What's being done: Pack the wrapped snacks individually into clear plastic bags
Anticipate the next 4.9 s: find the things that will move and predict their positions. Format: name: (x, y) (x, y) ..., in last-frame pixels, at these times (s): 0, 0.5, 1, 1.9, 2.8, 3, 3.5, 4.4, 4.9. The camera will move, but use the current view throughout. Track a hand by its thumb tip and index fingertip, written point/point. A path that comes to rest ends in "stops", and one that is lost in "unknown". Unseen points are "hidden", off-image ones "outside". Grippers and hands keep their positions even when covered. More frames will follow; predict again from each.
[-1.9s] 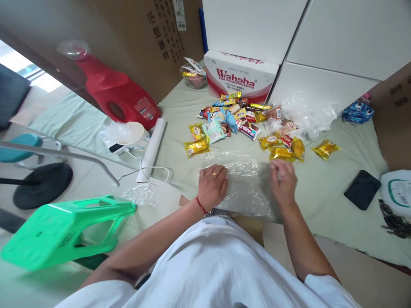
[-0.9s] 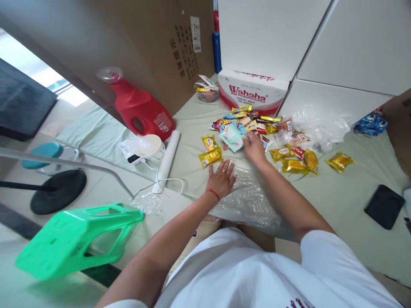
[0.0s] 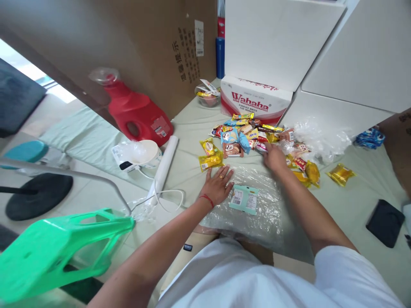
clear plastic sheet: (247, 204) (246, 208) (242, 206) (241, 206) (242, 201) (240, 194) (244, 190) (249, 195) (244, 199)
maroon and white snack bar: (262, 147) (248, 197) (243, 201) stops
left hand: (233, 182)/(234, 170) (233, 182)/(235, 170) (232, 182)/(234, 170) (228, 177)/(231, 168) (215, 214)/(215, 215) (213, 187)/(211, 194) (226, 215)/(233, 209) (240, 201)/(247, 195) (239, 201)/(240, 203)
right hand: (263, 151)/(265, 142) (250, 202)/(245, 186) (247, 208)/(240, 196) (265, 209)/(264, 207) (270, 220)/(266, 219) (267, 202)/(267, 205) (260, 197)/(269, 205) (246, 176)/(246, 177) (246, 204)/(235, 195)

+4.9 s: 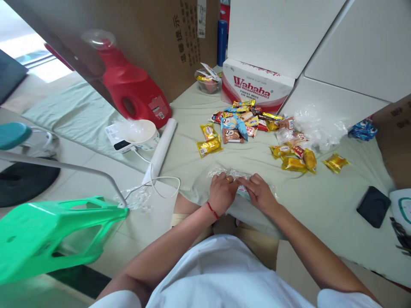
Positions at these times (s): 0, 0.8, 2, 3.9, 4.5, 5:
clear plastic sheet: (243, 181) (239, 181) (247, 185) (353, 131) stops
mint green snack packet: (242, 187) (238, 182) (244, 185) (353, 132) stops
second clear plastic sheet: hidden hidden hidden (316, 139) (308, 136) (291, 165)
left hand: (238, 184)/(238, 187) (219, 168)/(213, 168) (242, 182)/(233, 180) (219, 171)/(221, 167) (217, 172)/(218, 170) (220, 173)/(220, 174)
right hand: (245, 185)/(234, 177) (241, 195)/(228, 186) (268, 190)/(261, 183) (362, 130)/(359, 131) (313, 144)/(309, 146) (309, 173)/(310, 173)

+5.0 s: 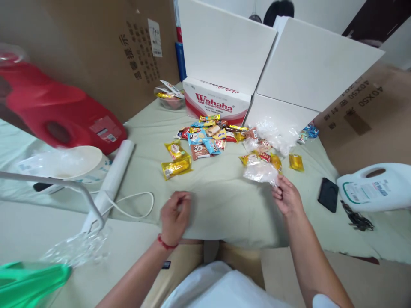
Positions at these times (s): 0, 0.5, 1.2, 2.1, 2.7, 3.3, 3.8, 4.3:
second clear plastic sheet: (261, 172) (241, 202) (228, 202) (241, 197) (250, 194) (224, 196) (228, 202) (232, 205)
left hand: (189, 196)/(190, 197) (237, 207)/(232, 213) (207, 195)/(201, 203) (230, 239)/(227, 227) (245, 234)/(243, 214) (194, 192)/(190, 196) (195, 211)/(200, 206) (207, 192)/(210, 181)
right hand: (274, 179)/(276, 178) (252, 213)/(252, 212) (246, 215)/(245, 209) unknown

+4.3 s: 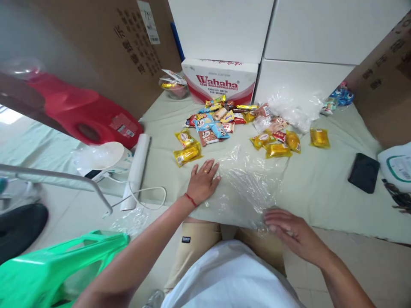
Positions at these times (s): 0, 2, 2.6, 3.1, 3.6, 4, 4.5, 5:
second clear plastic sheet: (244, 187) (249, 185) (237, 182) (235, 188) (240, 189) (237, 189) (239, 188) (241, 187)
small red and white snack packet: (228, 127) (228, 127) (228, 127) (225, 129) (245, 160) (247, 161) hidden hidden

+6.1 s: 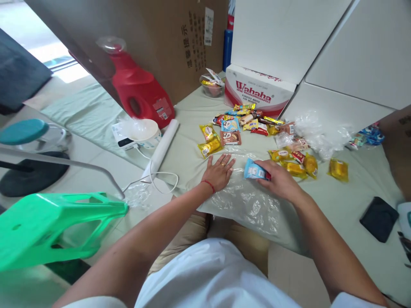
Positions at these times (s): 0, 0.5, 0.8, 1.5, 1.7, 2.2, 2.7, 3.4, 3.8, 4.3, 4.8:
small red and white snack packet: (266, 175) (276, 178) (233, 178) (247, 179) (248, 182) (256, 177) (257, 183) (247, 178) (258, 183) (257, 183) (247, 177)
light blue snack packet: (254, 170) (248, 185) (248, 185) (241, 181) (240, 181) (249, 171) (243, 176) stops
left hand: (232, 169)/(236, 160) (233, 170)/(235, 160) (231, 171)/(235, 161) (233, 171)/(236, 160) (232, 171)/(236, 161) (232, 171)/(235, 161) (232, 170)/(235, 161) (229, 166)/(232, 157) (223, 186)/(233, 177) (213, 221)/(225, 204) (213, 211)/(218, 207)
right hand: (256, 179)/(251, 164) (265, 181)/(263, 158) (237, 191)/(231, 169) (250, 188)/(244, 173) (246, 192)/(239, 172) (249, 180)/(244, 164) (257, 189)/(254, 175) (243, 185)/(244, 165) (260, 233)/(257, 220) (256, 191)/(258, 176) (249, 182)/(246, 170)

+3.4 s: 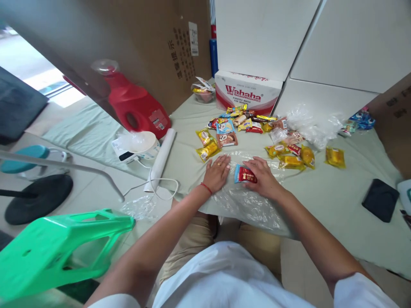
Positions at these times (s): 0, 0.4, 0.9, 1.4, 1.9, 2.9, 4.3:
second clear plastic sheet: (244, 190) (247, 186) (249, 188) (246, 187) (244, 184) (254, 170) (253, 171)
small red and white snack packet: (247, 175) (258, 178) (258, 179) (247, 174) (246, 175) (247, 170) (254, 176)
light blue snack packet: (241, 175) (241, 175) (241, 175) (242, 175) (241, 175) (243, 170) (250, 171)
left hand: (228, 166)/(231, 157) (225, 186)/(233, 175) (219, 221)/(229, 203) (218, 211)/(222, 207) (223, 190)/(227, 192) (239, 187)/(250, 182) (248, 172)/(247, 176)
right hand: (244, 182)/(243, 163) (265, 227)/(261, 215) (258, 187)/(258, 173) (250, 179)/(245, 167) (247, 181)/(243, 169) (245, 180)/(243, 170) (252, 157)/(253, 153)

